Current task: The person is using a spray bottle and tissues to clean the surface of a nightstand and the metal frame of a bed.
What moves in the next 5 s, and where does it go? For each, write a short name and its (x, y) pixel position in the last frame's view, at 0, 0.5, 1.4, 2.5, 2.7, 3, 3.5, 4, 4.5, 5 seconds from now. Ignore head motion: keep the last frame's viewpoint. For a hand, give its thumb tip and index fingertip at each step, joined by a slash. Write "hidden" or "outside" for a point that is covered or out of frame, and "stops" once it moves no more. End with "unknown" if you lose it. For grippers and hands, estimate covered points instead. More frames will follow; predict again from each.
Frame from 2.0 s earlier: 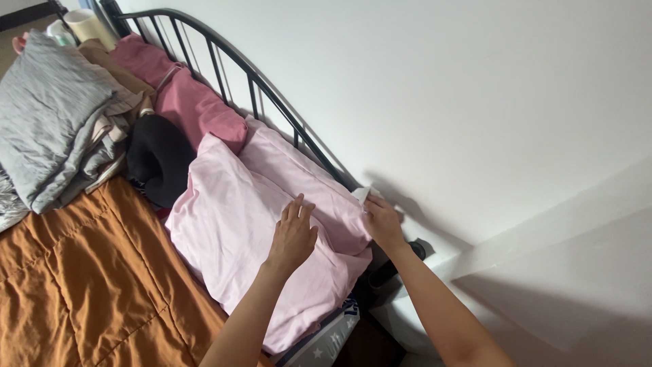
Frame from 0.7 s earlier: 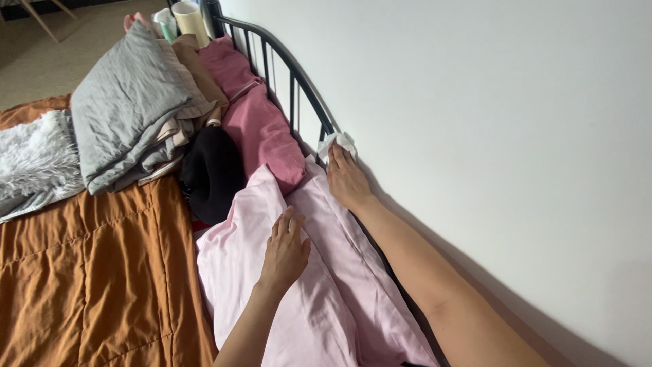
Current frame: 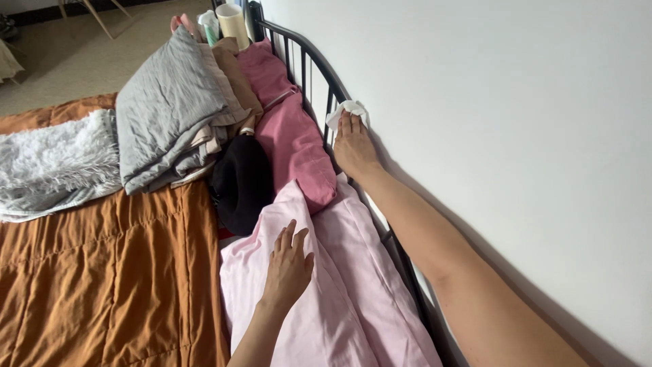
white tissue: (347, 112) (333, 99) (344, 117) (382, 202) (391, 213) (400, 235) (363, 274) outside outside outside
left hand: (311, 255)/(303, 230) (305, 245)/(298, 218) (305, 249)/(298, 221) (318, 279)/(314, 246) (321, 285)/(317, 252) (317, 293)/(313, 260) (267, 330)/(258, 294) outside outside outside
right hand: (340, 136)/(345, 116) (318, 125)/(331, 102) (339, 142)/(344, 121) (372, 223)/(377, 201) (381, 235)/(386, 213) (392, 256)/(395, 234) (371, 300)/(365, 279) outside outside outside

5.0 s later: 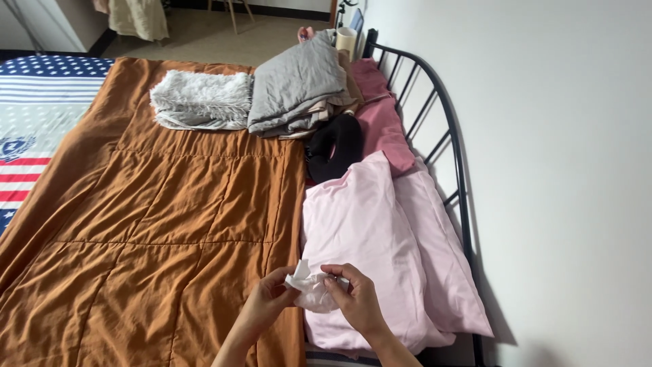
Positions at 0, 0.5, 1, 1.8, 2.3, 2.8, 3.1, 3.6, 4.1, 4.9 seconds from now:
white tissue: (313, 285) (268, 266) (207, 237) (220, 210) (237, 217) (222, 219) (181, 220) (128, 219) (125, 183) (119, 163)
left hand: (300, 288)/(302, 269) (245, 265)/(257, 248) (190, 235)/(201, 221) (208, 212)/(214, 198) (215, 219)/(231, 207) (189, 210)/(218, 206) (168, 226)/(179, 212) (113, 223)/(124, 213) (106, 180)/(120, 174) (112, 166)/(123, 160)
right hand: (327, 279)/(322, 271) (278, 269)/(280, 252) (213, 251)/(223, 230) (219, 228)/(233, 204) (229, 238)/(242, 211) (219, 233)/(228, 211) (178, 225)/(186, 216) (136, 222)/(143, 217) (144, 189)/(151, 178) (111, 180)/(128, 161)

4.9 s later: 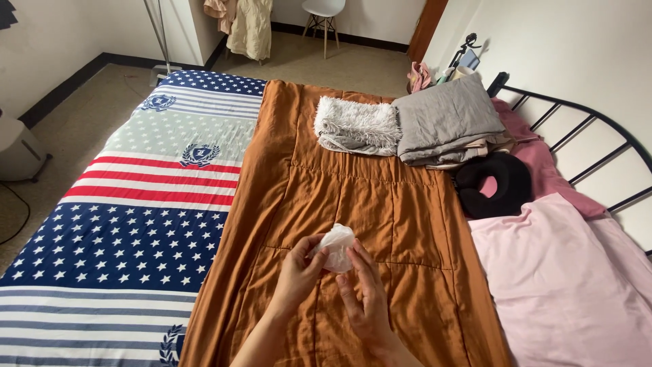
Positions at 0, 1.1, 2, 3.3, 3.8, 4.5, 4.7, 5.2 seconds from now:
white tissue: (336, 248) (218, 258) (235, 254) (97, 257) (88, 253) (14, 226) outside outside
left hand: (325, 250)/(327, 238) (201, 261)/(227, 259) (213, 261)/(225, 254) (62, 261)/(84, 256) (51, 257)/(73, 250) outside outside outside
right hand: (343, 275)/(350, 249) (213, 281)/(224, 257) (245, 263)/(252, 248) (98, 266)/(119, 246) (91, 260)/(107, 239) (13, 232)/(36, 216) outside/(0, 220) outside

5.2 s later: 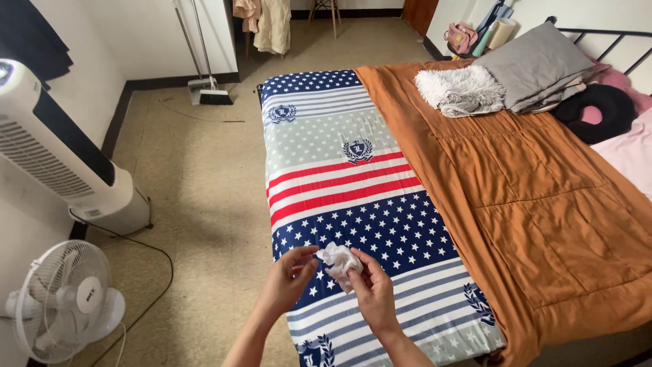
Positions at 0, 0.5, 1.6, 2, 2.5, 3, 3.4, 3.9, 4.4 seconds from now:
white tissue: (340, 264) (351, 248) (246, 228) (275, 173) (298, 130) (289, 103) (267, 77) (271, 56) (292, 41)
left hand: (315, 260)/(316, 250) (289, 250)/(288, 238) (181, 224)/(190, 214) (215, 170)/(221, 163) (251, 134)/(254, 130) (243, 102)/(248, 99) (228, 74)/(233, 72) (236, 54)/(240, 52) (263, 39)/(266, 38)
right hand: (351, 269)/(350, 251) (362, 255)/(362, 238) (248, 234)/(257, 220) (279, 178)/(288, 167) (303, 133)/(309, 124) (292, 105)/(299, 98) (270, 79)/(277, 75) (273, 56)/(279, 52) (293, 41)/(298, 39)

